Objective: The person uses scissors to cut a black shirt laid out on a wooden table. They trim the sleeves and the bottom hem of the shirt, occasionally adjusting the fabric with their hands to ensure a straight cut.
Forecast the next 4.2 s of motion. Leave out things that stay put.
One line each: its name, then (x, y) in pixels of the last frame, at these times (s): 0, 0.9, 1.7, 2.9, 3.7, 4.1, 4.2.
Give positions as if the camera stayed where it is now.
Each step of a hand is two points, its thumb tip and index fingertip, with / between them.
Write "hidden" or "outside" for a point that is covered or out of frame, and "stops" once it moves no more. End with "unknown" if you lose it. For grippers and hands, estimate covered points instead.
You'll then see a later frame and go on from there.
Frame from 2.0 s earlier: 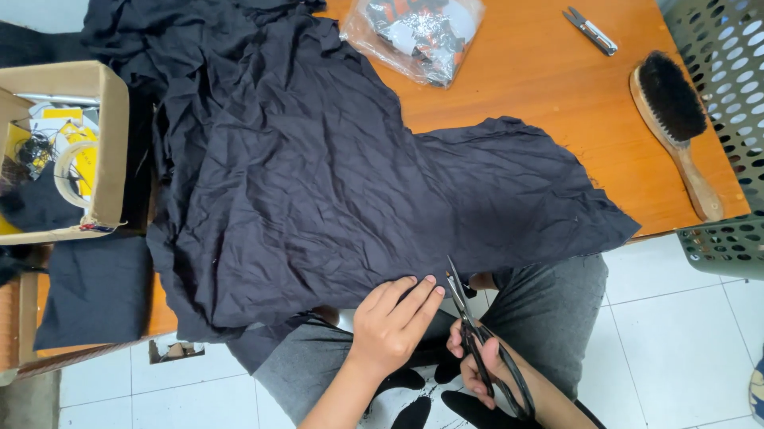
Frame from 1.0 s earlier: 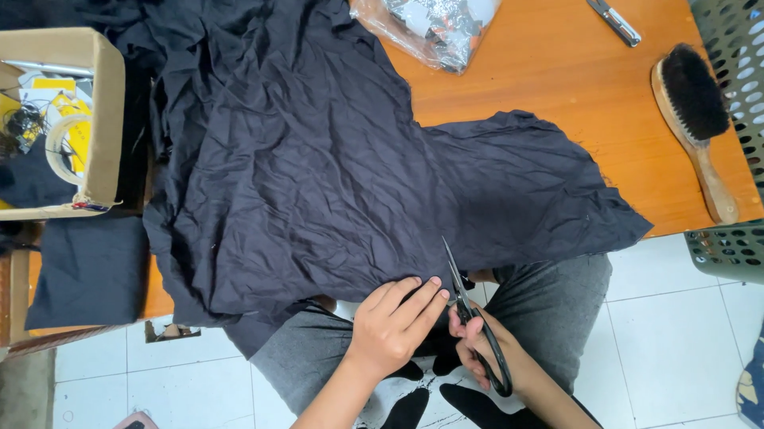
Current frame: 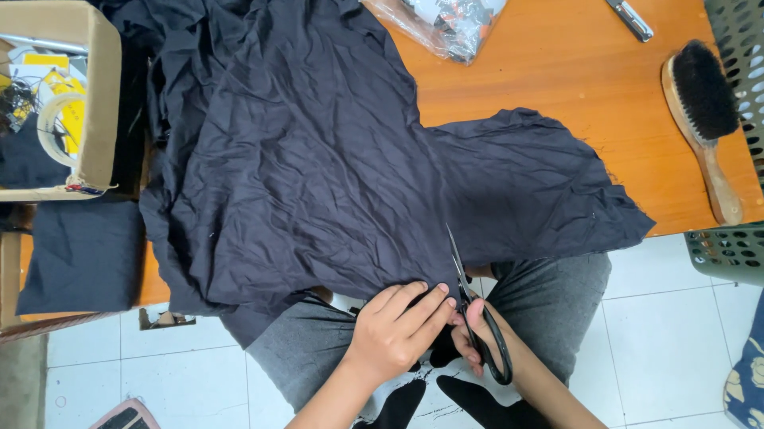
black-handled scissors: (473, 310) (475, 307) (599, 240) (497, 343) (492, 346) (476, 337) (470, 327)
left hand: (446, 311)/(449, 303) (432, 313)/(442, 303) (437, 282)/(408, 220) (451, 273)/(450, 212) (445, 261)/(449, 212) (454, 272)/(449, 212) (454, 268)/(452, 211)
right hand: (476, 304)/(456, 331) (472, 300)/(452, 314) (578, 249)/(602, 241) (506, 329)/(471, 352) (511, 333)/(466, 360) (483, 322)/(451, 336) (468, 312)/(446, 331)

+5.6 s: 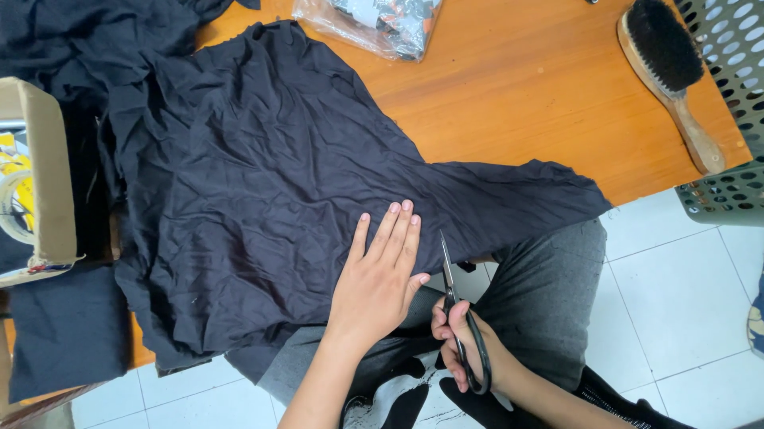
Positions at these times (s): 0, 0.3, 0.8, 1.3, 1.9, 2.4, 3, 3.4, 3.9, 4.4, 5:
black-handled scissors: (458, 316) (460, 311) (457, 302) (458, 295) (457, 291) (459, 296) (454, 292) (456, 287) (454, 287) (458, 282) (457, 279)
left hand: (430, 274)/(418, 218) (427, 274)/(418, 218) (426, 273)/(417, 219) (420, 273)/(423, 223) (416, 275)/(421, 227) (419, 277)/(419, 226) (417, 276)/(419, 227) (418, 279)/(427, 232) (414, 281)/(431, 242) (413, 284)/(434, 247) (413, 289)/(435, 253)
right hand: (460, 299)/(436, 325) (465, 291)/(436, 317) (458, 280)/(436, 310) (461, 274)/(435, 302) (461, 271)/(436, 299) (459, 278)/(438, 304) (454, 271)/(433, 300) (458, 268)/(433, 298) (453, 265)/(433, 298) (462, 261)/(435, 293) (458, 260)/(434, 295)

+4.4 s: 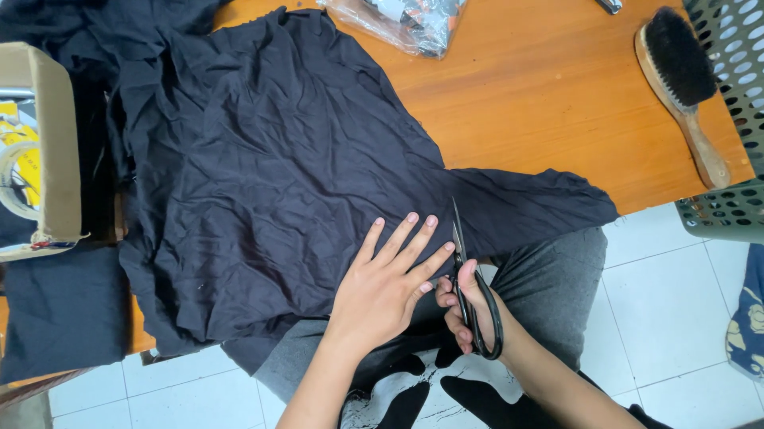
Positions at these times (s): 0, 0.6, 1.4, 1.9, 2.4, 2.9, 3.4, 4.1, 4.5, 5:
black shirt fabric: (298, 187) (297, 187) (294, 189) (294, 188) (294, 189) (289, 191) (288, 187) (284, 189) stops
left hand: (427, 281)/(451, 245) (428, 286)/(452, 251) (426, 292)/(455, 261) (432, 297)/(454, 271) (432, 302)/(453, 279) (431, 304)/(453, 284) (432, 310)/(452, 290) (431, 323)/(454, 298) (429, 326)/(450, 302) (423, 331)/(446, 305)
right hand: (473, 261)/(442, 291) (471, 259)/(443, 294) (470, 258)/(452, 308) (473, 261)/(453, 308) (467, 260)/(451, 308) (467, 260)/(444, 303) (472, 258)/(435, 300) (467, 256)/(443, 293) stops

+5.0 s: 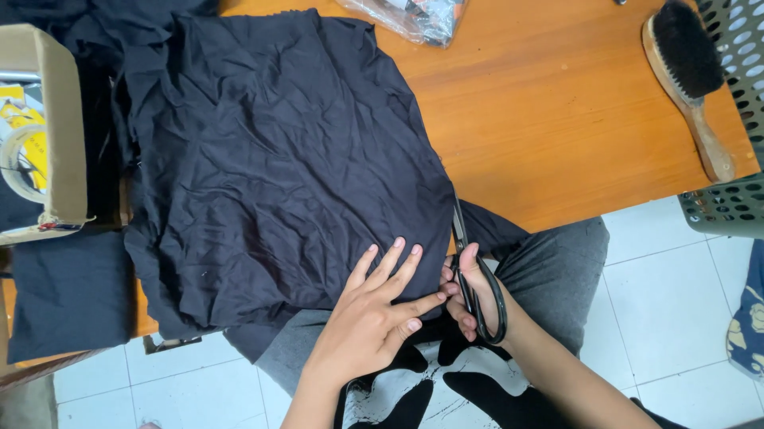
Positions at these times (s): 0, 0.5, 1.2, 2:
black-handled scissors: (469, 267) (470, 264) (588, 207) (598, 139)
black shirt fabric: (284, 176) (289, 180) (313, 186) (309, 189)
left hand: (423, 318)/(446, 294) (421, 305)/(435, 275) (444, 296)/(464, 263) (400, 125)/(384, 74)
right hand: (474, 242)/(443, 280) (466, 240)/(447, 279) (567, 231)/(611, 170) (475, 272)/(490, 223)

